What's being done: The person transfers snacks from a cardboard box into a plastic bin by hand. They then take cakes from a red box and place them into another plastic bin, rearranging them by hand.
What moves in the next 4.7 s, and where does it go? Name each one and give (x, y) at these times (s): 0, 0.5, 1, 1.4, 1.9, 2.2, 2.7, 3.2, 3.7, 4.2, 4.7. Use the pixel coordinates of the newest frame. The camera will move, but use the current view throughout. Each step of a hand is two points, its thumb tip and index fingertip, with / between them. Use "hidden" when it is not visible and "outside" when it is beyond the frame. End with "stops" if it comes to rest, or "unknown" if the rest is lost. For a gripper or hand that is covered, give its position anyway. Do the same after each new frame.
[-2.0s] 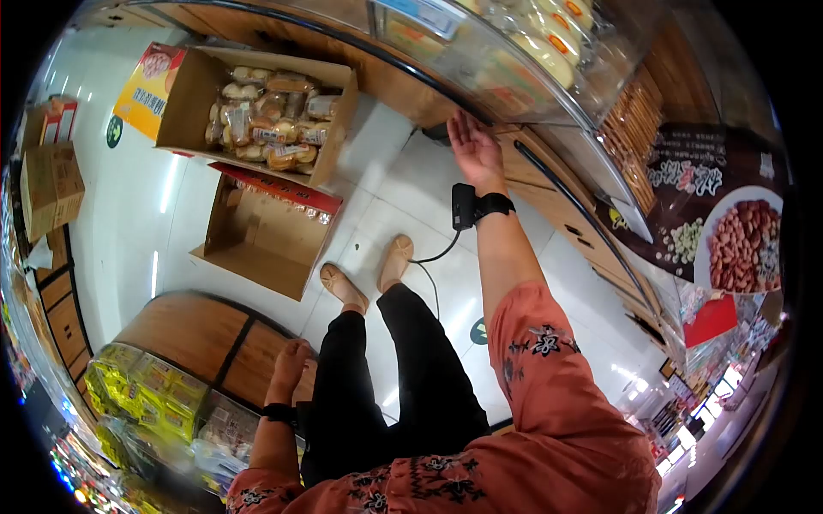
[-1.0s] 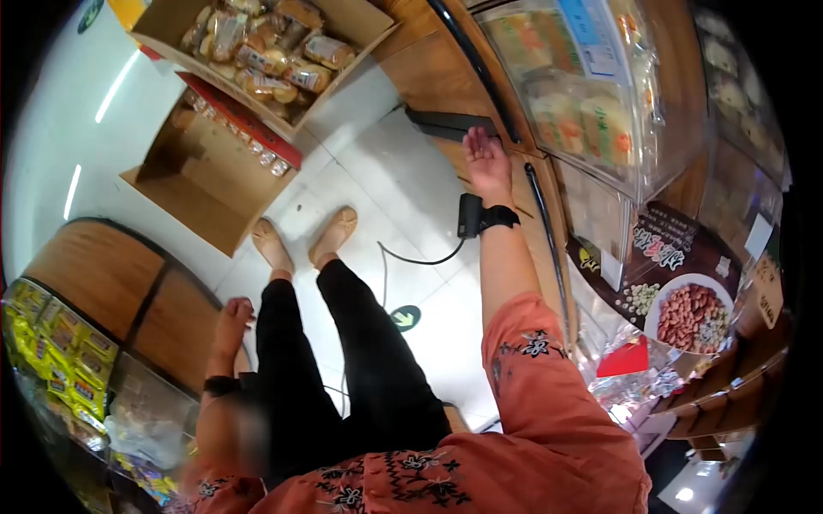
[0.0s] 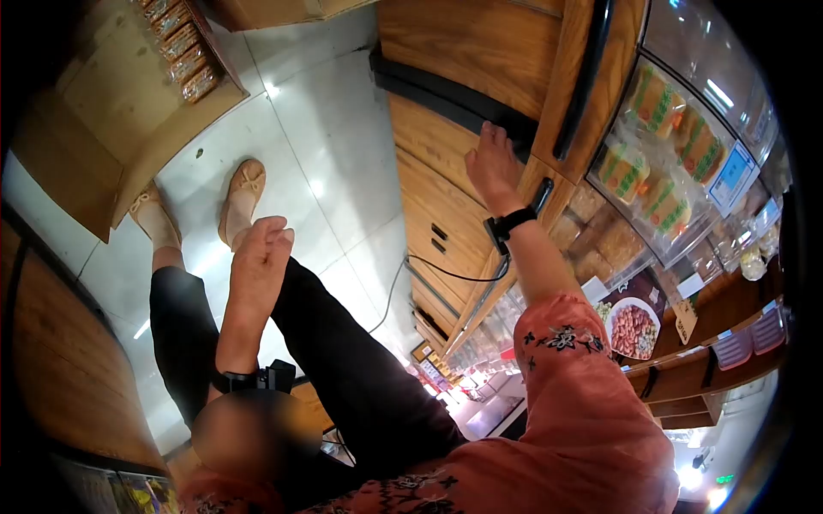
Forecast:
large cardboard box of bread: (283, 10) (283, 10) (283, 10) (283, 10) (283, 10) (283, 10) (283, 10) (283, 10) outside outside outside
shallow cardboard box of snacks: (129, 103) (129, 103) (129, 103) (129, 103) (88, 63) (88, 73) (77, 76) (114, 94) (271, 147) (390, 219) (390, 219)
left hand: (287, 236)/(282, 225) (277, 230)/(271, 218) (237, 244)/(234, 236) (123, 225)/(115, 217) (65, 185)/(71, 205) (70, 188)/(77, 207) (83, 216)/(101, 230) (127, 233)/(136, 266) unknown
right hand: (477, 147)/(489, 124) (480, 154)/(488, 142) (418, 208)/(424, 198) (399, 114)/(399, 99) outside outside (220, 133)/(241, 140) (259, 175)/(252, 167) (361, 187)/(358, 185) (353, 264)/(345, 260) (344, 268)/(346, 259)

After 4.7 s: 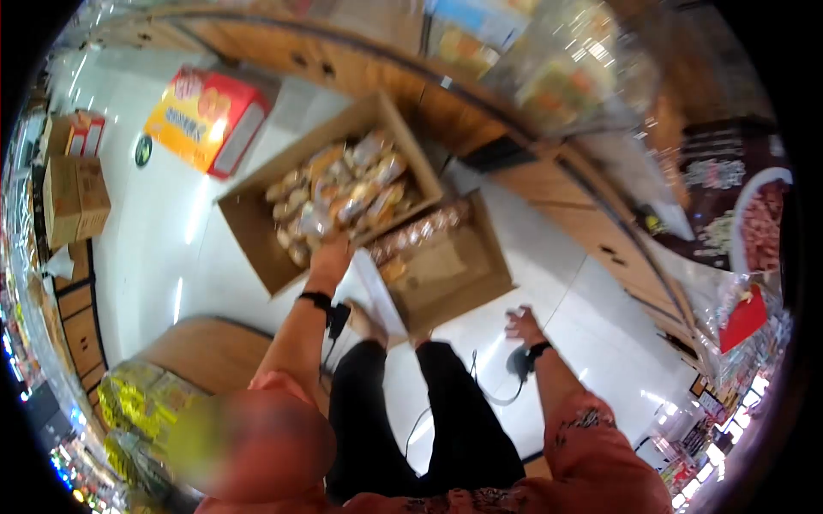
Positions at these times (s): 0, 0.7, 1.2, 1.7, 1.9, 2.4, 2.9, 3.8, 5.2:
large cardboard box of bread: (332, 193) (320, 205) (276, 210) (213, 247) (202, 248) stops
shallow cardboard box of snacks: (437, 270) (410, 266) (383, 227) (300, 269) (289, 281) stops
red and yellow cake box lid: (206, 120) (206, 120) (206, 120) (206, 120) (206, 120) (206, 120) (206, 120) (219, 99) (224, 97)
left hand: (352, 244)/(345, 241) (325, 262)/(317, 256) (285, 260)/(278, 255) (201, 300)/(197, 301) (208, 291)/(197, 284) (318, 324)/(312, 317) (219, 157)/(230, 167) (216, 159)/(234, 158) (241, 141)/(252, 140)
right hand: (508, 313)/(515, 307) (467, 293)/(467, 289) (427, 253)/(425, 249) (327, 297)/(337, 293) (343, 304)/(348, 307) (338, 155)/(344, 161) (262, 118)/(268, 125) (258, 89)/(261, 95) (237, 107)/(241, 112)

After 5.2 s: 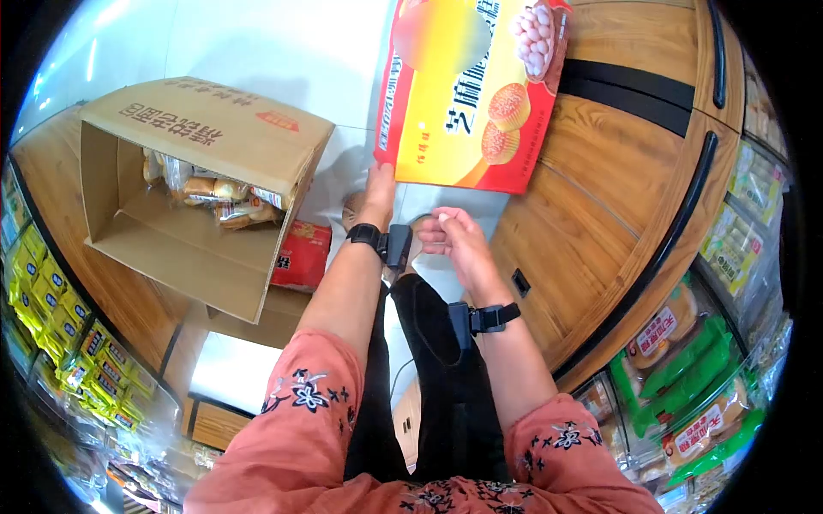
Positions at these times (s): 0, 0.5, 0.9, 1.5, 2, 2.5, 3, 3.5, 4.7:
red and yellow cake box lid: (469, 90) (468, 109) (491, 83) (533, 100) (607, 135) (586, 128) (534, 185) stops
left hand: (386, 157)/(392, 160) (384, 111)/(384, 131) (407, 123)/(405, 136) (476, 195)/(452, 193) (540, 266)/(530, 256) (440, 212)/(427, 194) (346, 254)/(322, 251) (286, 370)/(263, 364) (338, 133)/(344, 114)
right hand: (443, 216)/(434, 214) (514, 182)/(512, 180) (495, 196)/(491, 192) (517, 246)/(518, 240) (571, 267)/(573, 246) (503, 242)/(496, 232) (568, 456)/(547, 445) outside/(526, 508) (397, 302)/(384, 297)

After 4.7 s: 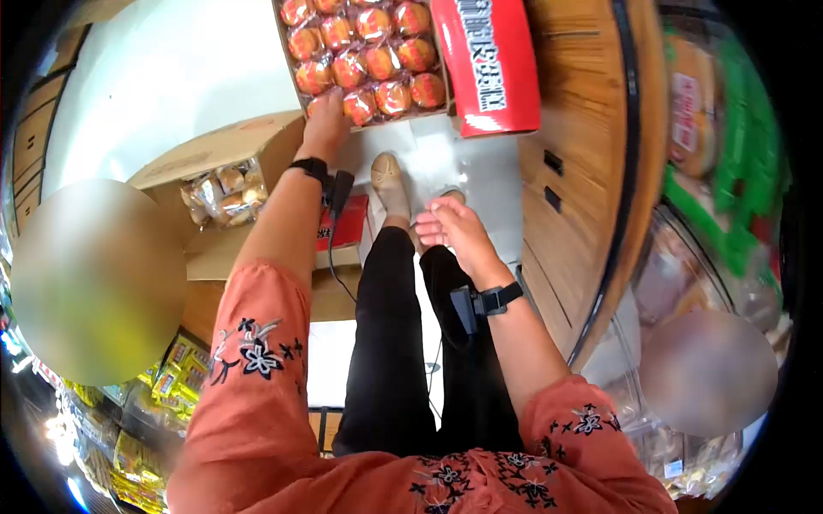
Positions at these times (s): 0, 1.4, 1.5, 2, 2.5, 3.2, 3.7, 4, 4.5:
wrapped round cake: (360, 107) (403, 154) (409, 151) (425, 177) (496, 330) (651, 500) (685, 364) (671, 315) (653, 281)
wrapped round cake: (320, 109) (320, 109) (320, 109) (335, 107) (331, 230) outside (650, 513) (658, 503) (662, 483)
left hand: (346, 112)/(343, 96) (375, 116)/(370, 120) (363, 103)/(355, 102) (335, 98)/(331, 93) (280, 211)/(277, 188) unknown
right hand: (436, 204)/(427, 208) (402, 147)/(405, 137) (412, 145)/(413, 138) (439, 168)/(428, 163) (580, 338)/(511, 270) (656, 510)/(667, 494) (691, 379)/(688, 372) (680, 330)/(681, 320) (661, 303)/(656, 292)

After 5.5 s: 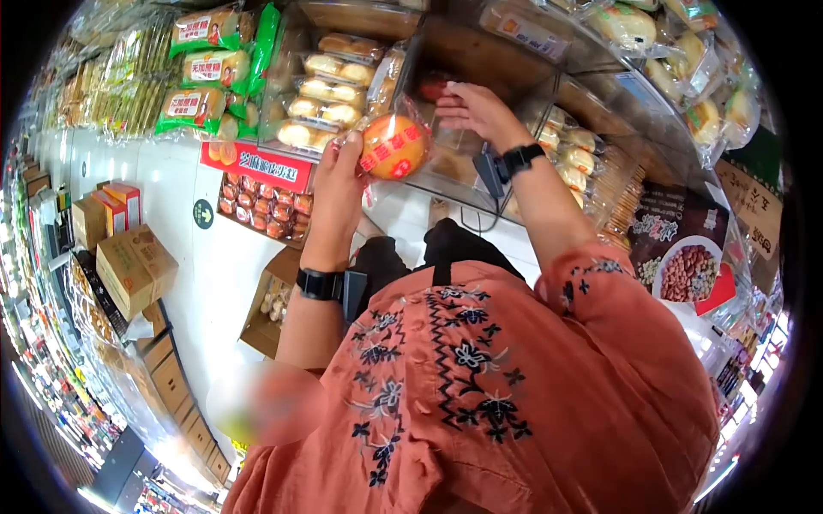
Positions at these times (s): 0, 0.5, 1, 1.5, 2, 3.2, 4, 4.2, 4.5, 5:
wrapped round cake: (392, 146) (439, 113) (437, 103) (430, 102) (430, 105) hidden hidden hidden hidden hidden
left hand: (352, 133)/(364, 134) (403, 108)/(412, 108) (351, 155)/(353, 146) (311, 202)/(316, 193) (314, 219)/(320, 213) (278, 225)/(280, 227) (291, 208)/(299, 207) (289, 210)/(293, 211) (286, 223)/(293, 223) (295, 191)/(303, 193)
right hand: (454, 84)/(445, 91) (471, 114)/(455, 105) (432, 111)/(450, 89) (436, 115)/(446, 90) (432, 115)/(453, 108) (289, 231)/(293, 233) (304, 215)/(306, 218) (302, 214)/(305, 216) (295, 217)/(302, 209) (306, 212)/(313, 207)

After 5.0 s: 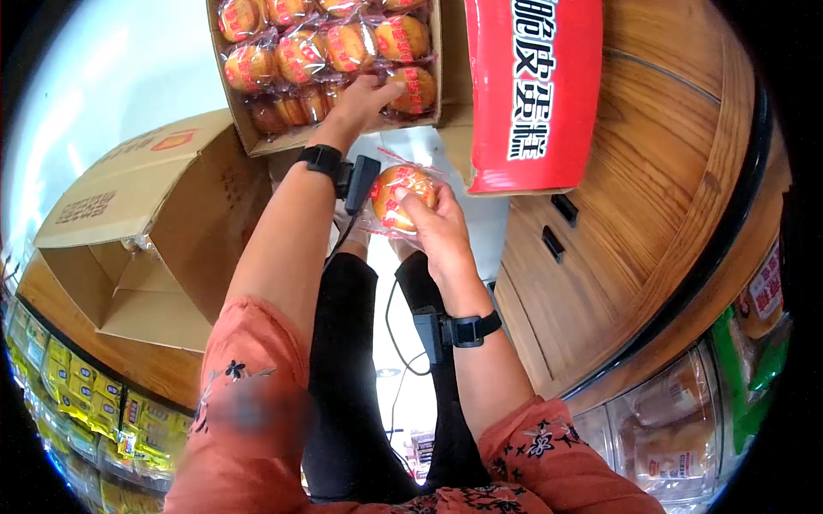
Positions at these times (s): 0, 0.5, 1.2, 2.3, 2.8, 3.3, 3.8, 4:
wrapped round cake: (401, 197) (412, 204) outside (615, 498) (603, 492) (613, 489) (624, 460) (623, 441)
wrapped round cake: (413, 90) (410, 89) hidden (644, 494) (642, 408) (639, 414) (642, 454) (642, 467)

